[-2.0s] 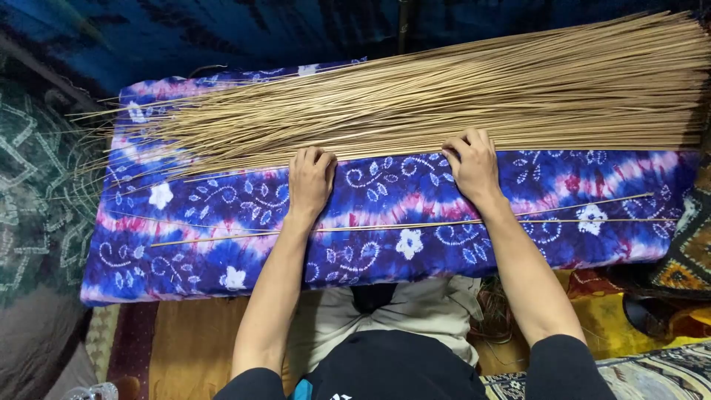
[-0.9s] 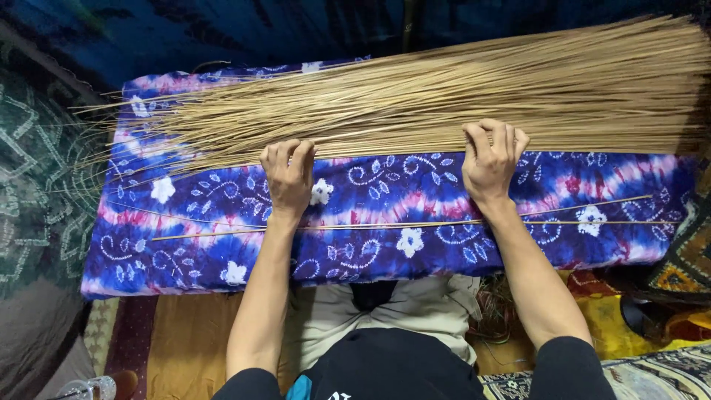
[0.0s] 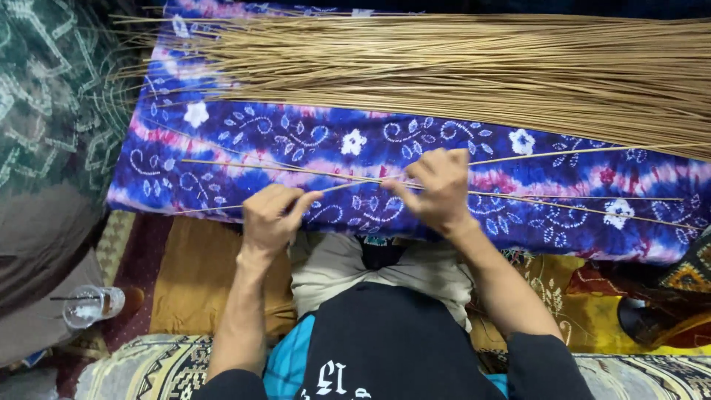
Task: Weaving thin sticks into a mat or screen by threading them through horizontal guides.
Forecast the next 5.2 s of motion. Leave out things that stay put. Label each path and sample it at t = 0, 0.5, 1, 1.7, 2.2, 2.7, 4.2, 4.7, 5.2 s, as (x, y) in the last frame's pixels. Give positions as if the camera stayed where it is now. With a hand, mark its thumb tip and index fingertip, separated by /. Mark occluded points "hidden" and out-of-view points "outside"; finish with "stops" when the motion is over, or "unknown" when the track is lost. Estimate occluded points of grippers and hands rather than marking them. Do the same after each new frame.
thin tan reed stick: (442, 169) (472, 149) (493, 127) (512, 140) (520, 151) (521, 152) (519, 155) (509, 158) (508, 163)
left hand: (320, 193)/(305, 204) (308, 208)/(302, 216) (287, 228)/(283, 236) (325, 220)/(328, 222) (324, 229)/(331, 230) (337, 230)/(340, 231) (325, 230)/(325, 230) (322, 233)/(316, 223) (341, 234)/(341, 234)
right hand: (384, 179)/(411, 180) (393, 173)/(425, 172) (364, 183)/(393, 183) (388, 189)/(417, 192) (377, 204)/(399, 208) (366, 213)/(380, 215) (365, 207)/(375, 210) (359, 210)/(370, 212) (350, 226)/(362, 226)

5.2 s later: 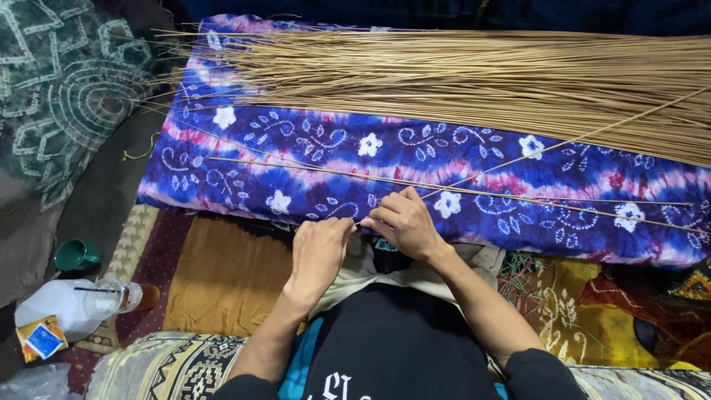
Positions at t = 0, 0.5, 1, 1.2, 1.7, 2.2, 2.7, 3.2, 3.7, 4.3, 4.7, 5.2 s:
thin tan reed stick: (515, 159) (513, 166) (483, 175) (466, 181) (440, 188) (399, 199) (388, 212) (383, 207) (370, 215) (352, 213) (371, 206) (378, 202)
left hand: (353, 227)/(353, 228) (348, 227)/(350, 230) (342, 226)/(349, 227) (320, 224)/(321, 229) (321, 220)/(327, 219) (331, 218)/(338, 215) (361, 226)/(367, 224) (340, 222)/(346, 221) (356, 221)/(360, 218) (352, 219)/(356, 214) (349, 215)/(355, 213) (335, 215)/(339, 212)
right hand: (363, 218)/(374, 219) (366, 216)/(374, 216) (371, 212)/(378, 212) (395, 197)/(400, 197) (401, 194)/(406, 194) (393, 198)/(400, 200) (375, 219)/(381, 217) (397, 203)/(403, 202) (385, 210)/(392, 210) (400, 201)/(405, 202) stops

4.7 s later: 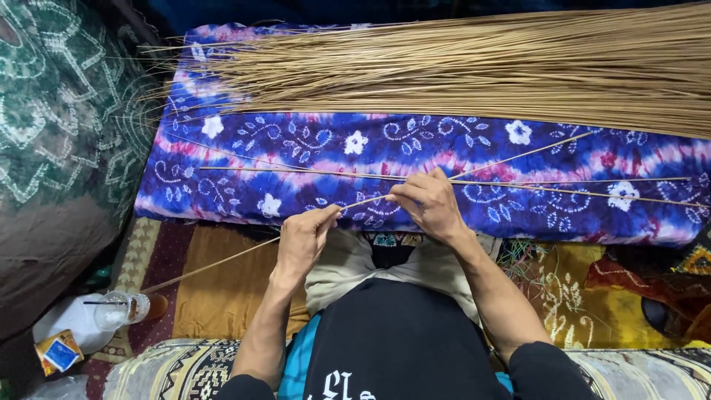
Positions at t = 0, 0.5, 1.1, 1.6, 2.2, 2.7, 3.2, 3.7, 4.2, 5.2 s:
thin tan reed stick: (358, 203) (365, 199) (387, 194) (416, 179) (452, 170) (476, 165) (496, 156) (498, 154) (498, 143) (501, 143)
left hand: (336, 214)/(343, 211) (323, 215)/(328, 212) (328, 217)/(333, 215) (324, 208)/(327, 206) (337, 210)/(339, 209) (334, 214)/(340, 215) (337, 218)/(345, 220) (324, 219)/(332, 218) (327, 231)/(333, 238) (325, 228)/(333, 235)
right hand: (388, 195)/(391, 195) (390, 196)/(392, 192) (390, 195)/(390, 193) (399, 185)/(400, 184) (388, 189)/(390, 188) (387, 194)/(390, 194) (392, 192)/(395, 192) (389, 194)/(392, 193) (368, 205)/(373, 203) (371, 195)/(376, 196)

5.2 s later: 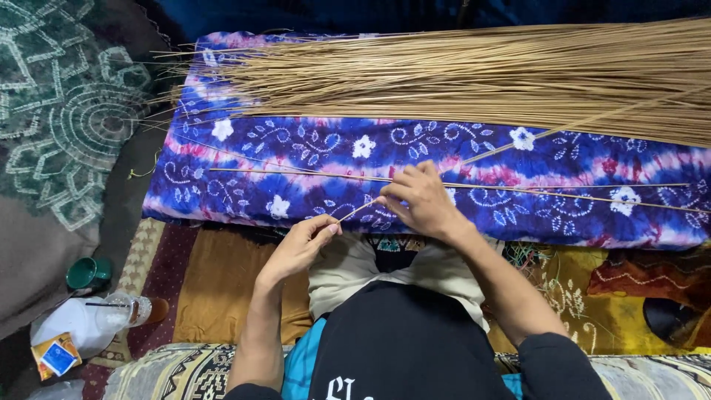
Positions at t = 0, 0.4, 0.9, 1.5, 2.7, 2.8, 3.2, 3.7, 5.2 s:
thin tan reed stick: (509, 147) (506, 154) (507, 155) (509, 159) (506, 161) (507, 161) (502, 162) (497, 165) (490, 168)
left hand: (334, 228)/(342, 236) (326, 218)/(335, 217) (334, 221)/(343, 221) (335, 223)/(344, 223) (340, 217)/(346, 218) (341, 218)/(347, 219) (351, 225)/(358, 227) (348, 224)/(353, 227) (360, 224)/(369, 226)
right hand: (381, 197)/(385, 198) (374, 201)/(374, 201) (379, 204)/(379, 206) (381, 208)/(384, 209) (381, 208)/(384, 208) (381, 207)/(384, 208) (376, 214)/(379, 213) (386, 207)/(386, 207) (382, 213)/(384, 213)

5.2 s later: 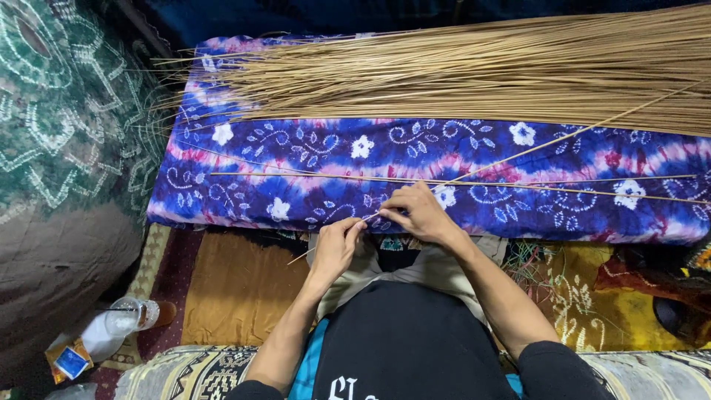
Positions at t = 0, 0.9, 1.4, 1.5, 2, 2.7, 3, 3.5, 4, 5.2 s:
thin tan reed stick: (489, 166) (479, 171) (470, 179) (471, 178) (468, 173) (452, 178) (453, 179) (439, 187) (436, 186) (412, 197)
left hand: (360, 225)/(369, 227) (352, 223)/(361, 226) (361, 227)/(367, 228) (361, 226)/(367, 227) (350, 219)/(357, 222) (348, 220)/(354, 223) (346, 219)/(353, 222) (360, 224)/(363, 224) (355, 221)/(359, 220) (356, 219)/(356, 221)
right hand: (381, 213)/(384, 213) (390, 207)/(390, 206) (377, 220)/(377, 219) (377, 220)/(379, 219) (387, 204)/(388, 203) (381, 206)/(382, 207) (384, 203)/(383, 204) (382, 214)/(382, 214) (392, 207)/(393, 206) (400, 204)/(402, 203)

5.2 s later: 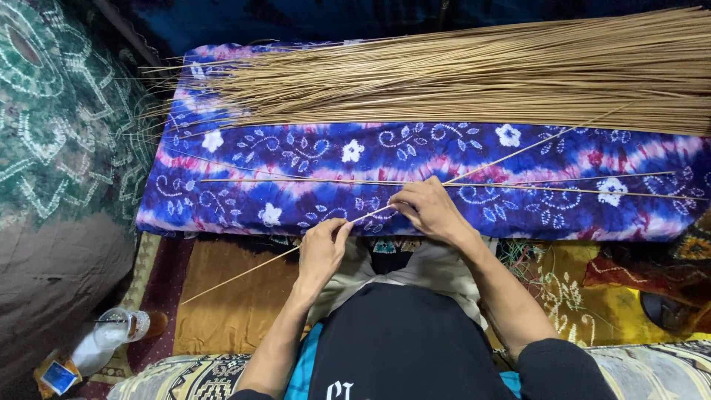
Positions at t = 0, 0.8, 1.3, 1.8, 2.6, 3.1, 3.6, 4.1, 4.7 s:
thin tan reed stick: (404, 200) (393, 209) (389, 208) (377, 217) (365, 224) (375, 211) (378, 212) (379, 207) (363, 221)
right hand: (393, 207)/(395, 206) (377, 213)/(380, 213) (386, 211)/(386, 210) (375, 218)/(376, 221) (388, 217)/(390, 215) (390, 208)/(389, 206) (385, 213)/(384, 211) (385, 208)/(382, 206) (387, 216)/(387, 216)

